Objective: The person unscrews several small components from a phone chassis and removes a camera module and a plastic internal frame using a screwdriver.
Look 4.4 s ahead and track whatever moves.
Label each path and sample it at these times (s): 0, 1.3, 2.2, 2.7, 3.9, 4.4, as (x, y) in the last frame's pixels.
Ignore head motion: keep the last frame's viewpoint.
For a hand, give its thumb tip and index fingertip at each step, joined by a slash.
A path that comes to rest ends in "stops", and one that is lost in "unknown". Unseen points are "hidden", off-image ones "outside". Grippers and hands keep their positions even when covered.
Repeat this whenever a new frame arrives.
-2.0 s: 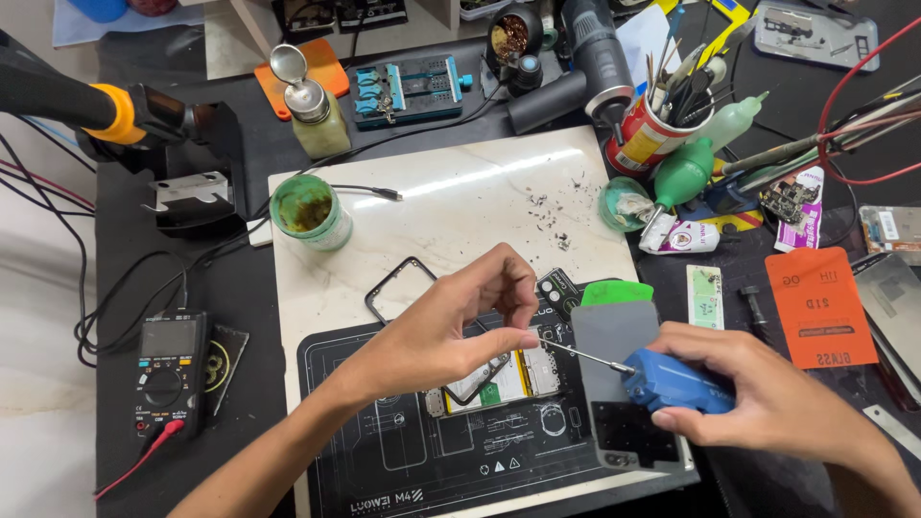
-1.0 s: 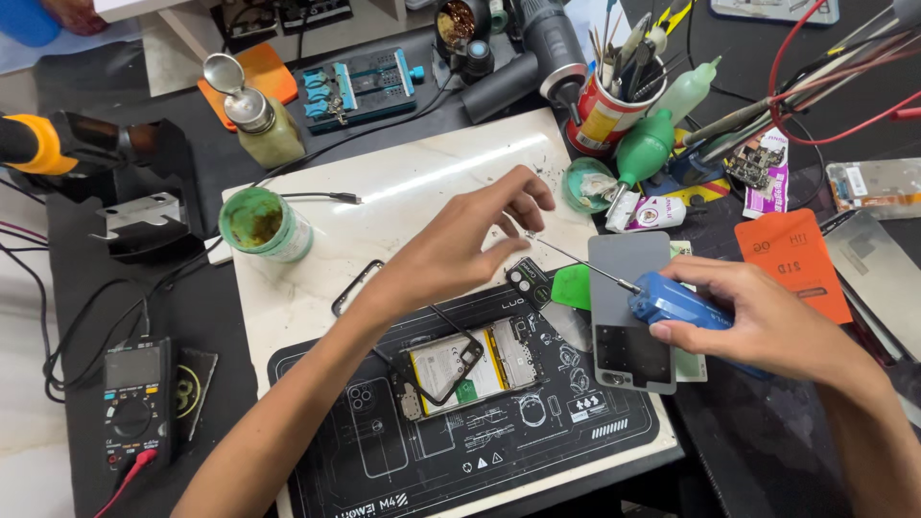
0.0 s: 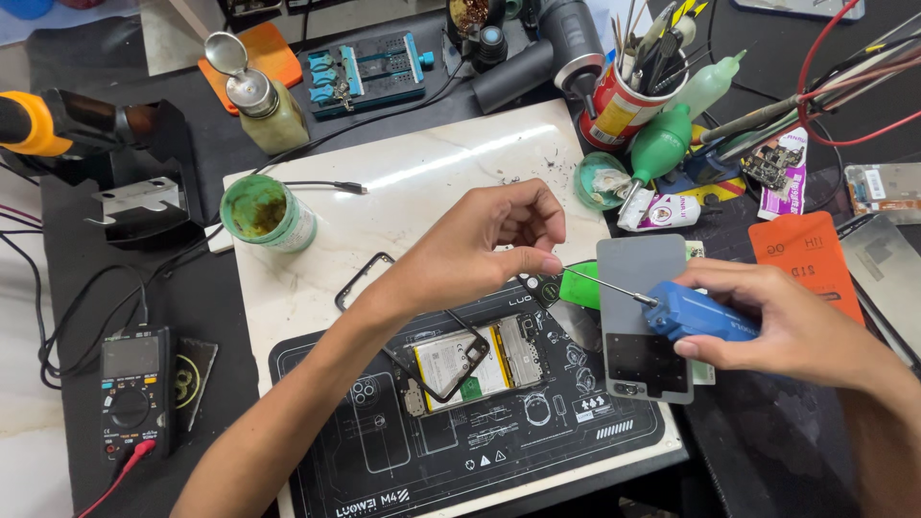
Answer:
blue rotary tool with metal rod: (698, 317) (637, 301) (606, 330) (603, 332) (605, 338) (598, 348)
gray phone back cover: (643, 319) (557, 279) (422, 242) stops
left hand: (561, 270)/(554, 245) (544, 322)/(560, 320) (441, 270)/(452, 267) (442, 269)/(454, 267) (444, 271)/(454, 263) (442, 263)/(450, 261)
right hand: (692, 356)/(676, 305) (632, 302)/(594, 265) (588, 357)/(581, 291) (589, 364)/(584, 292) (590, 374)/(588, 300) (581, 384)/(578, 307)

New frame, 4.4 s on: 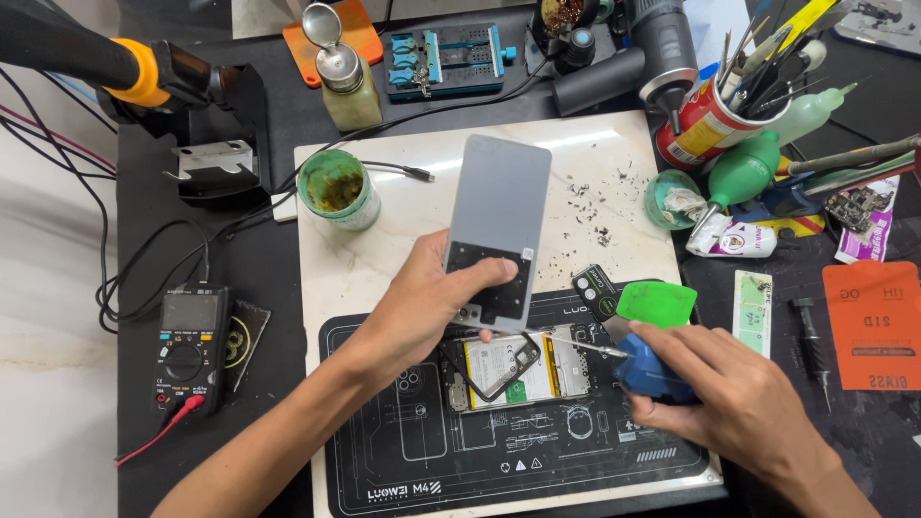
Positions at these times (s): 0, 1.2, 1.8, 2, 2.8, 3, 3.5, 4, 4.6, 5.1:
right hand: (631, 404)/(639, 325) (634, 398)/(649, 319) (632, 391)/(648, 315) (640, 384)/(653, 313) (636, 398)/(651, 320) (636, 398)/(650, 320) (636, 393)/(649, 318) (635, 399)/(650, 321) stops

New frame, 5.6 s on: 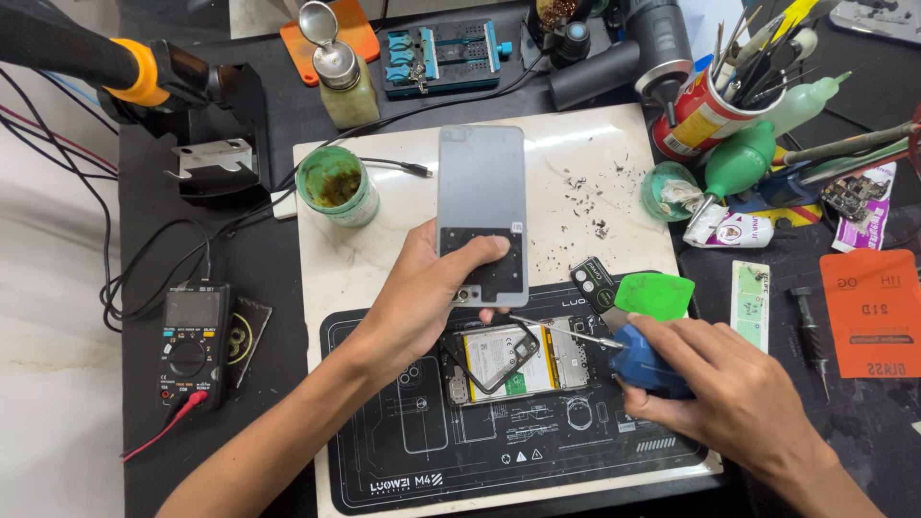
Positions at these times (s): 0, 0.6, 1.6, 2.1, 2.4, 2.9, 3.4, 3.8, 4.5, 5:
blue rotary tool with metal rod: (649, 363) (676, 336) (660, 340) (655, 345) (649, 350) (638, 361) (631, 367) (629, 370) (625, 376) (670, 351)
gray phone back cover: (482, 216) (465, 220) (453, 229) (449, 233) (446, 231) (444, 234) (442, 235) (443, 238) (443, 237) (532, 287)
left hand: (503, 240)/(506, 244) (508, 252)/(509, 236) (505, 251)/(504, 214) (501, 250)/(499, 213) (499, 249)/(495, 210) (498, 247)/(493, 211) (495, 246)/(491, 211) (494, 246)/(491, 214) (494, 243)/(490, 212) (572, 318)/(584, 271)
right hand: (628, 394)/(640, 319) (641, 359)/(657, 293) (633, 366)/(653, 299) (628, 373)/(649, 307) (623, 375)/(643, 312) (614, 386)/(631, 318) (609, 390)/(623, 320) (608, 393)/(625, 326) (605, 402)/(618, 337) (632, 343)/(636, 297)

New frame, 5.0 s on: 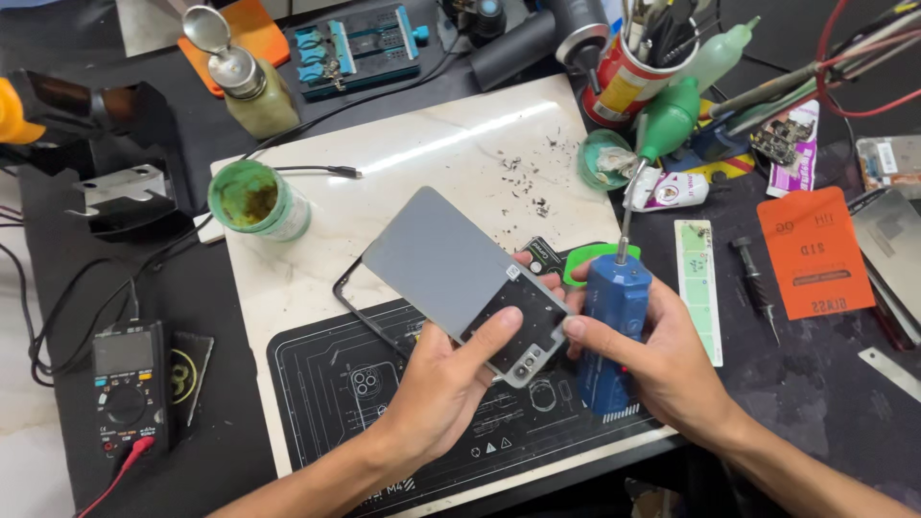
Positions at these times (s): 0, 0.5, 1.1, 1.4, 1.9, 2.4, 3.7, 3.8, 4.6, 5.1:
blue rotary tool with metal rod: (613, 331) (638, 334) (639, 340) (640, 348) (626, 348) (623, 353) (618, 343) (624, 332) (618, 340) (616, 343)
gray phone back cover: (469, 286) (491, 289) (496, 289) (504, 287) (513, 300) (509, 296) (432, 221) (431, 220) (437, 227) (437, 227)
left hand: (509, 314)/(522, 262) (524, 313)/(542, 280) (521, 314)/(542, 300) (514, 309)/(529, 291) (527, 321)/(535, 295) (520, 321)/(526, 291) (437, 238)/(450, 212) (434, 242)/(447, 210) stops
right hand: (576, 328)/(577, 281) (607, 320)/(610, 277) (601, 340)/(601, 289) (606, 345)/(596, 303) (583, 347)/(580, 309) (582, 364)/(576, 314) (587, 377)/(584, 302) (595, 366)/(599, 286) (603, 369)/(605, 299) (603, 375)/(604, 304)

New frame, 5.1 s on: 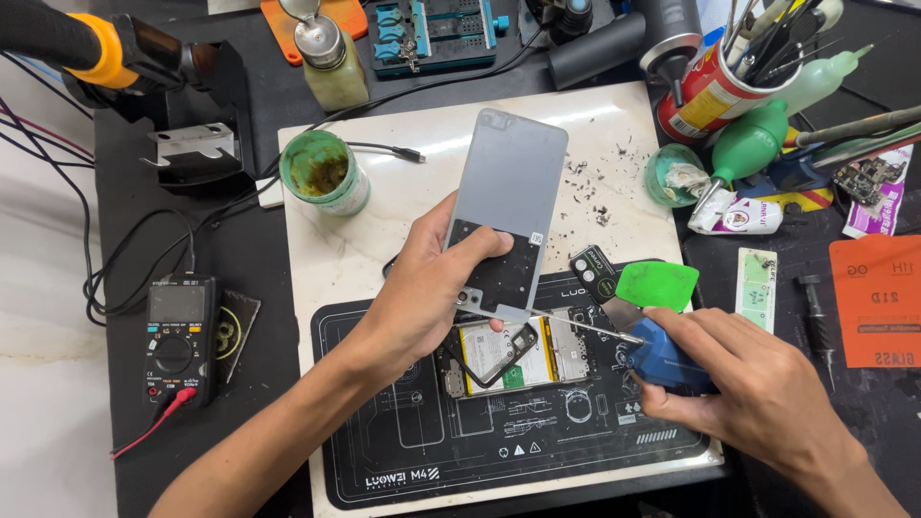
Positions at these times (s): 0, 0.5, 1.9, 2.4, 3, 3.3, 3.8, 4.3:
gray phone back cover: (504, 216) (505, 217) (502, 219) (501, 219) (501, 220) (502, 221) (485, 197) (501, 211)
left hand: (503, 235)/(519, 200) (504, 236)/(520, 201) (506, 237)/(520, 210) (505, 237)/(519, 210) (506, 237)/(518, 214) (506, 238)/(519, 214) (489, 220)/(503, 193) (503, 236)/(521, 205)

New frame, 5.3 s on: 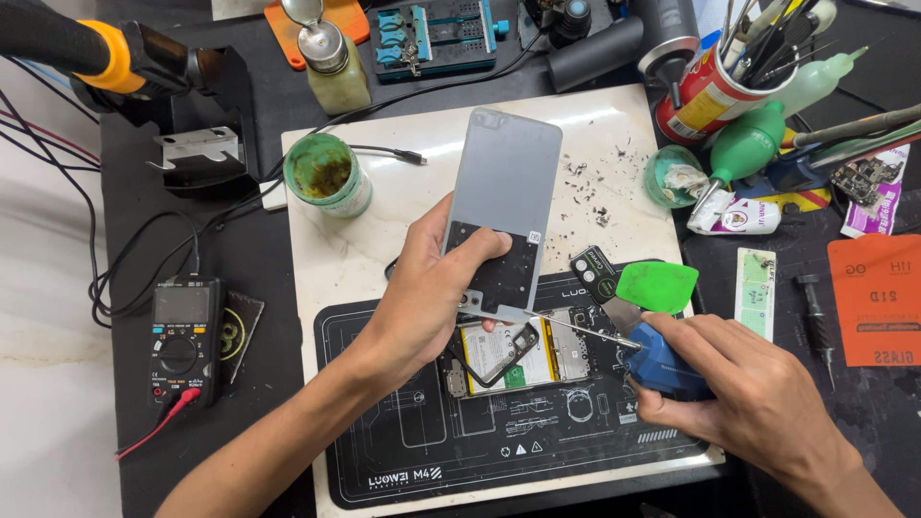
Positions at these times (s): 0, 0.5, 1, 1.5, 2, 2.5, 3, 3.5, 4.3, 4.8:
gray phone back cover: (501, 216) (502, 215) (500, 215) (499, 215) (497, 214) (487, 203) (492, 207) (501, 213) (493, 219) (490, 215)

